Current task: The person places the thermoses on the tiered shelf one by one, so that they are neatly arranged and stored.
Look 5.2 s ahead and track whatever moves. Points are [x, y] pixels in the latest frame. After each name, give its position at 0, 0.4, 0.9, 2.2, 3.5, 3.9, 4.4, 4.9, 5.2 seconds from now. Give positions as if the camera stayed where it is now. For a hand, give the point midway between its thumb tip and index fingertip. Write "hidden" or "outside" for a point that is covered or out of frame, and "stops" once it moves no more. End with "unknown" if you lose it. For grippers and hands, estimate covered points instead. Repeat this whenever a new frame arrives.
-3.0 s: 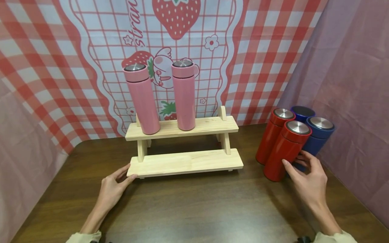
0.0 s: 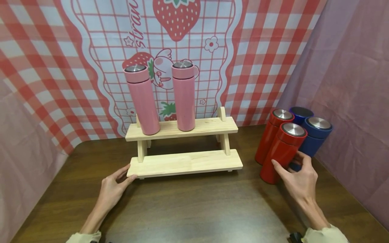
red thermos with steel cap: [282, 154] [283, 152] [278, 147] [258, 124] [243, 109] [239, 108] [236, 102] [230, 97] [226, 96]
right hand: [286, 156] [287, 155] [282, 150] [262, 126] [249, 111] [245, 109] [241, 103] [235, 98] [231, 97]

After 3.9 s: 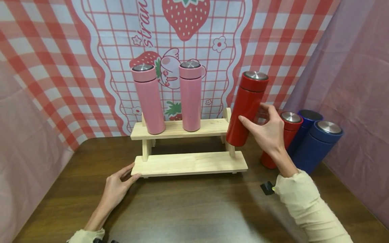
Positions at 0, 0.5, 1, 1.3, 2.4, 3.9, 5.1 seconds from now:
red thermos with steel cap: [247, 109] [243, 103] [237, 98] [233, 97] [225, 95] stops
right hand: [253, 111] [249, 104] [243, 99] [238, 98] [230, 95] [248, 116] [285, 145]

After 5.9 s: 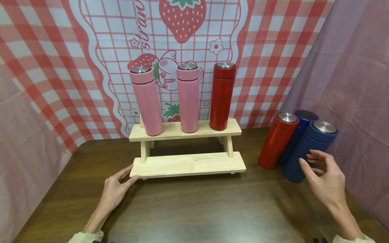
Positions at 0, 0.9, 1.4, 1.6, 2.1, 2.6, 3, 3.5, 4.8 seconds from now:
matte navy thermos with steel cap: [310, 151] [310, 151] [310, 151] [311, 151] [309, 151] [312, 152] [307, 150] [287, 147] [217, 141]
right hand: [308, 154] [317, 156] [313, 155] [313, 155] [312, 155] [313, 154] [307, 154] [287, 154] [222, 147]

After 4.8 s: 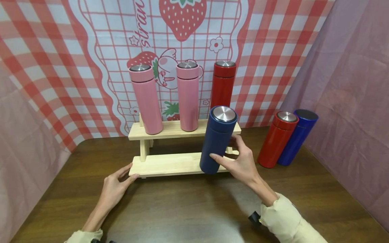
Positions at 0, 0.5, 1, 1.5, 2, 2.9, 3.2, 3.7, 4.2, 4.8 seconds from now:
matte navy thermos with steel cap: [217, 140] [199, 139] [186, 141] [174, 138] [162, 138] [149, 140] stops
right hand: [222, 146] [203, 144] [191, 145] [179, 143] [168, 142] [157, 142] [156, 142] [167, 143] [187, 146] [217, 148]

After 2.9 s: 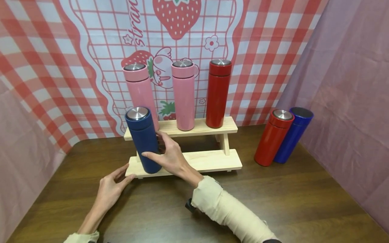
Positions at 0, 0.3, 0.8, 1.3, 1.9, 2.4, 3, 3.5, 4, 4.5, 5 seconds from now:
right hand: [153, 142] [152, 142] [163, 143] [183, 146] [214, 148] [236, 148] [257, 150] [273, 151] [280, 148] [278, 145] [274, 143]

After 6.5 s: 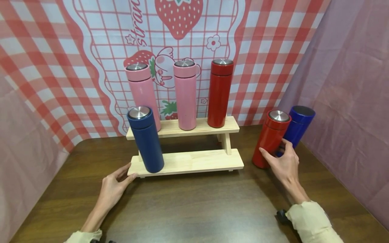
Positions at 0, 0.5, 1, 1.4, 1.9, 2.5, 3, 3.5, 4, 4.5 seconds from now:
red thermos with steel cap: [271, 139] [273, 136] [262, 133] [248, 133] [226, 133] [208, 135] [194, 137] [188, 138] stops
right hand: [273, 144] [274, 141] [263, 140] [250, 140] [229, 141] [211, 141] [199, 143] [194, 143] [195, 143] [221, 142]

